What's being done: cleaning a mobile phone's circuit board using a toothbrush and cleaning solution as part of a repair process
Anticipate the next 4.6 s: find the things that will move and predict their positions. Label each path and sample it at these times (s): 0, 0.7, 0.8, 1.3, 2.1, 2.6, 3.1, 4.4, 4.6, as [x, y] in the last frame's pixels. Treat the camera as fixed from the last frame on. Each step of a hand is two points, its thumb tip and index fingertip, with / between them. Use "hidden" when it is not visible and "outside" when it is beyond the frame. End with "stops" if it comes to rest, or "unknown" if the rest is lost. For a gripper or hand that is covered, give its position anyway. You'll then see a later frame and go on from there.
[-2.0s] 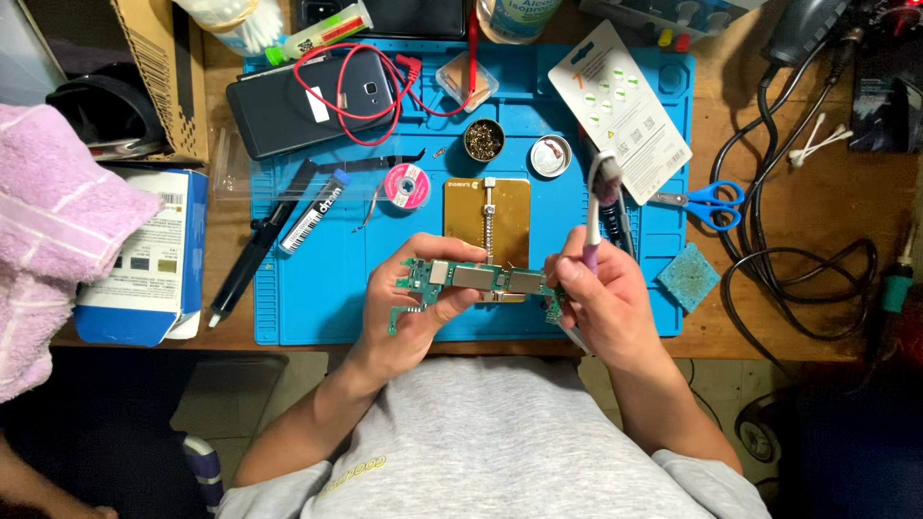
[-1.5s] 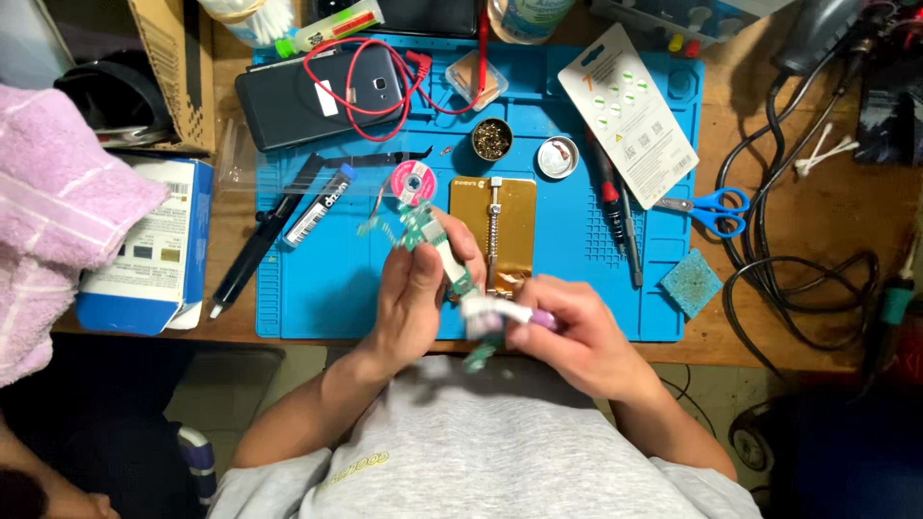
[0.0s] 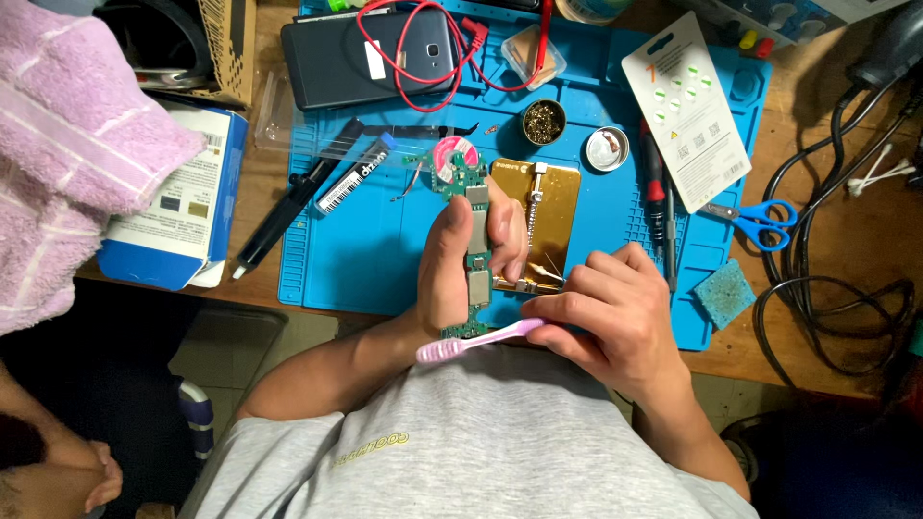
green phone circuit board: [475, 252] [474, 253] [476, 254] [478, 257] [511, 278] [514, 295] [528, 297] [538, 296] [536, 294]
purple and white toothbrush: [512, 330] [569, 293] [528, 315] [563, 284] [600, 250] [606, 247] [608, 247] [563, 271] [596, 249]
left hand: [458, 203]/[505, 242] [458, 201]/[503, 242] [462, 203]/[505, 244] [460, 213]/[506, 253] [494, 237]/[535, 278] [502, 261]/[534, 299] [560, 278]/[551, 314] [573, 278]/[556, 320] [568, 281]/[556, 315]
right hand: [521, 339]/[529, 315] [584, 305]/[581, 284] [548, 323]/[548, 302] [583, 295]/[583, 272] [626, 274]/[624, 247] [627, 263]/[626, 240] [626, 267]/[627, 242] [582, 288]/[594, 259] [606, 276]/[614, 247]

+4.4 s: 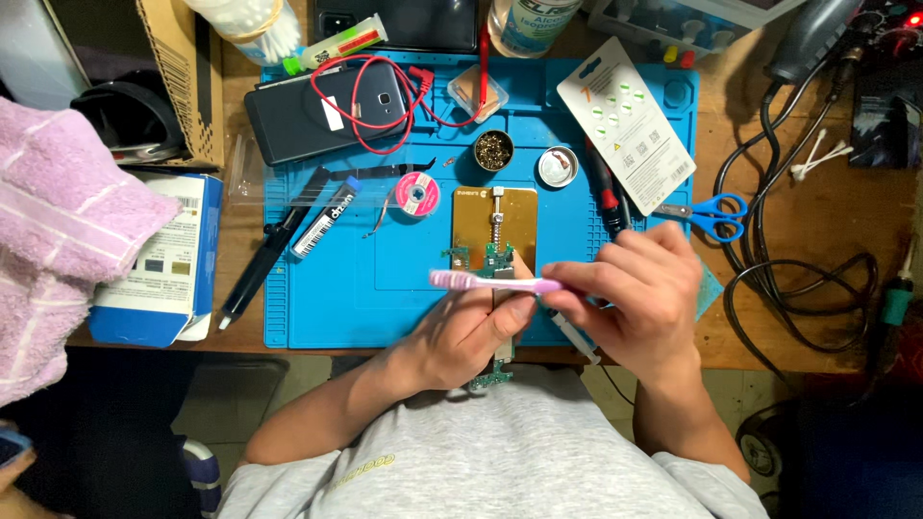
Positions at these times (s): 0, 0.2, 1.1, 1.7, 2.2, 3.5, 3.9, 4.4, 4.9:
green phone circuit board: [502, 311] [500, 310] [495, 313] [495, 311] [499, 307] [483, 308] [463, 281] [437, 268] [428, 278]
purple and white toothbrush: [519, 285] [546, 262] [559, 284] [562, 261] [515, 276] [562, 256] [533, 310] [519, 320] [547, 284]
left hand: [529, 291]/[524, 333] [526, 294]/[523, 327] [532, 320]/[526, 321] [534, 336]/[518, 319] [548, 315]/[526, 315] [441, 314]/[506, 308] [401, 247]/[489, 274] [390, 218]/[457, 269] [372, 250]/[440, 265]
right hand: [537, 299]/[548, 271] [556, 285]/[564, 258] [574, 295]/[581, 278] [579, 278]/[588, 255] [531, 293]/[546, 266] [577, 271]/[587, 262] [548, 318]/[557, 306] [534, 327]/[542, 308] [571, 307]/[569, 288]

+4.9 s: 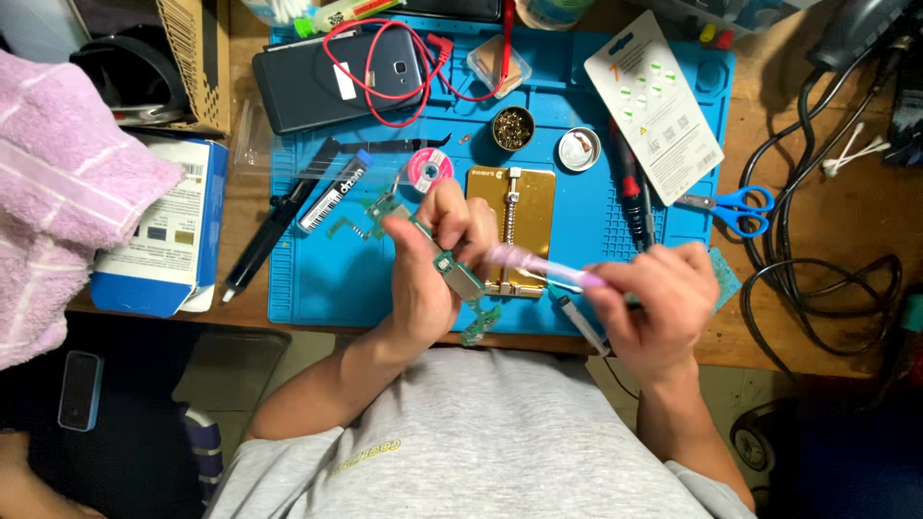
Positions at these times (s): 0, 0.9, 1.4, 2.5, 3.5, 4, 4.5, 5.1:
green phone circuit board: [440, 259] [525, 261] [546, 277] [551, 298] [499, 274] [506, 263] [492, 246] [484, 243]
purple and white toothbrush: [562, 272] [649, 227] [651, 190] [621, 181] [587, 268] [561, 268] [541, 318] [555, 323]
left hand: [384, 227]/[453, 247] [507, 277]/[478, 245] [496, 302]/[506, 310] [547, 391]/[545, 274] [504, 368]/[455, 235] [517, 362]/[473, 232] [509, 338]/[456, 212] [512, 335]/[451, 214]
right hand: [586, 297]/[585, 278] [617, 264]/[610, 264] [654, 237]/[609, 227] [596, 208]/[598, 244] [633, 280]/[629, 256] [604, 278]/[597, 249] [585, 323]/[564, 296] [596, 327]/[583, 299]

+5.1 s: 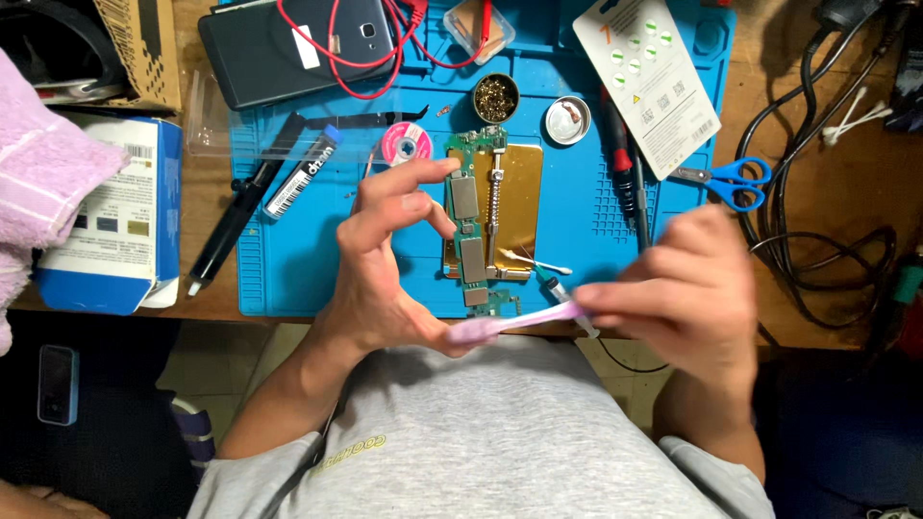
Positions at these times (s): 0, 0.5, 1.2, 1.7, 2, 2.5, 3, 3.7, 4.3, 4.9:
green phone circuit board: [467, 234] [456, 229] [456, 241] [462, 253] [498, 269] [497, 279] [494, 287] [492, 258] [514, 234] [557, 233]
purple and white toothbrush: [545, 316] [594, 295] [579, 284] [579, 265] [532, 275] [601, 228] [587, 214] [657, 158] [633, 334] [713, 270]
left hand: [500, 330]/[429, 204] [486, 333]/[398, 200] [485, 348]/[398, 215] [484, 355]/[404, 223] [507, 371]/[451, 249] [507, 382]/[448, 265] [501, 387]/[448, 279] [497, 367]/[465, 240] [536, 318]/[500, 212] [549, 310]/[514, 215]
right hand: [589, 320]/[575, 290] [655, 304]/[635, 272] [633, 293]/[621, 261] [626, 285]/[623, 255] [584, 278]/[571, 249] [654, 246]/[653, 219] [642, 238]/[639, 217] [715, 211]/[714, 197] [550, 312]/[554, 295] [616, 251]/[629, 251]

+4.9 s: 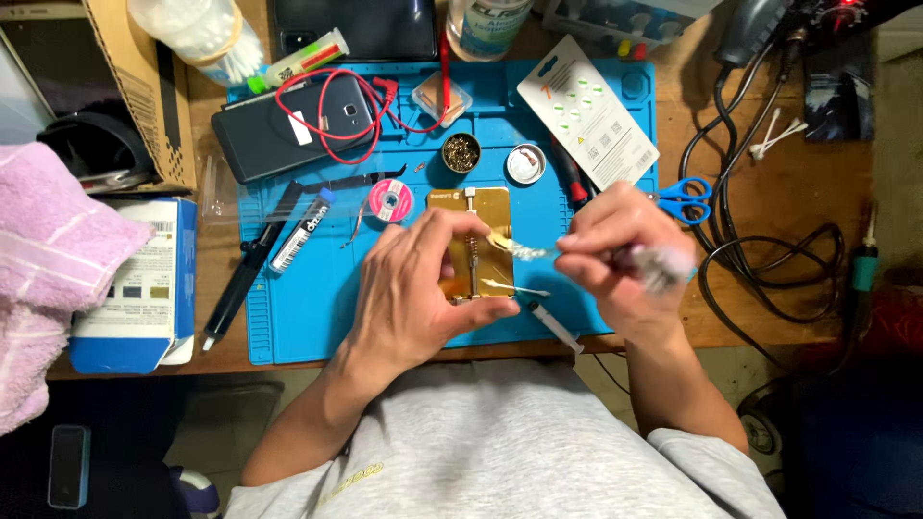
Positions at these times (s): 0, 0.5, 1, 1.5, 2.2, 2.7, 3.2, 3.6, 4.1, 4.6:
green phone circuit board: [513, 248] [504, 284] [488, 290] [462, 252] [461, 252] [457, 254] [459, 251] [461, 255] stops
purple and white toothbrush: [643, 261] [618, 157] [564, 171] [544, 215] stops
small syringe with green needle hub: [554, 326] [554, 326] [554, 326] [554, 326] [594, 293] [574, 303] [605, 298] [595, 276] [566, 243] [648, 218]
left hand: [512, 311]/[479, 240] [506, 398]/[480, 238] [509, 395]/[482, 236] [508, 337]/[434, 202] [509, 331]/[435, 203] [504, 341]/[435, 205] [505, 334]/[436, 204] [510, 340]/[445, 224] [502, 352]/[473, 248] [508, 340]/[456, 229]
right hand: [563, 257]/[574, 255] [544, 215]/[558, 196] [525, 220]/[531, 192] [561, 310]/[594, 291] [613, 298]/[612, 283] [588, 302]/[609, 293] [623, 294]/[656, 295] [615, 284]/[636, 267] [592, 249]/[626, 223] [722, 198]/[716, 188]

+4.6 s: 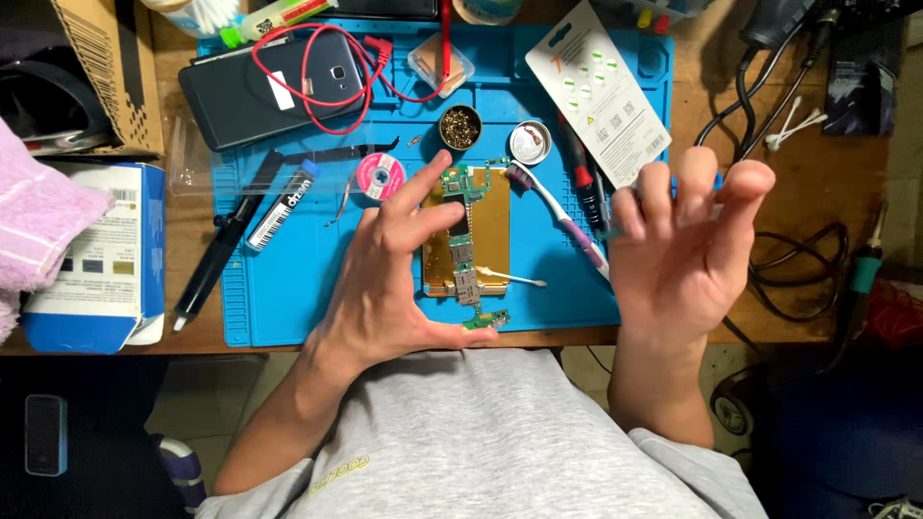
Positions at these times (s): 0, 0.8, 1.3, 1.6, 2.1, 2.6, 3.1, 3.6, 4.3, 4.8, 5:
green phone circuit board: [461, 248] [486, 261] [498, 270] [496, 270] [489, 255] [488, 259] [489, 257] [468, 238] stops
small syringe with green needle hub: [666, 216] [678, 229] [634, 239] [633, 245] [650, 241] [630, 264] [606, 275] [648, 279] [615, 286] [642, 289] [653, 288]
left hand: [502, 336]/[453, 216] [509, 357]/[484, 223] [520, 375]/[493, 231] [521, 376]/[490, 229] [518, 354]/[481, 210] [520, 358]/[482, 215] [519, 359]/[481, 216] [514, 326]/[448, 189] [516, 319]/[444, 187] [514, 328]/[446, 187] [514, 331]/[451, 192]
right hand: [752, 199]/[749, 189] [834, 251]/[713, 237] [734, 224]/[684, 218] [709, 227]/[682, 230] [712, 243]/[705, 216] [707, 265]/[675, 249] [689, 270]/[663, 268] [726, 285]/[717, 265] [720, 287]/[649, 284] [716, 298]/[701, 281] [734, 306]/[702, 284]

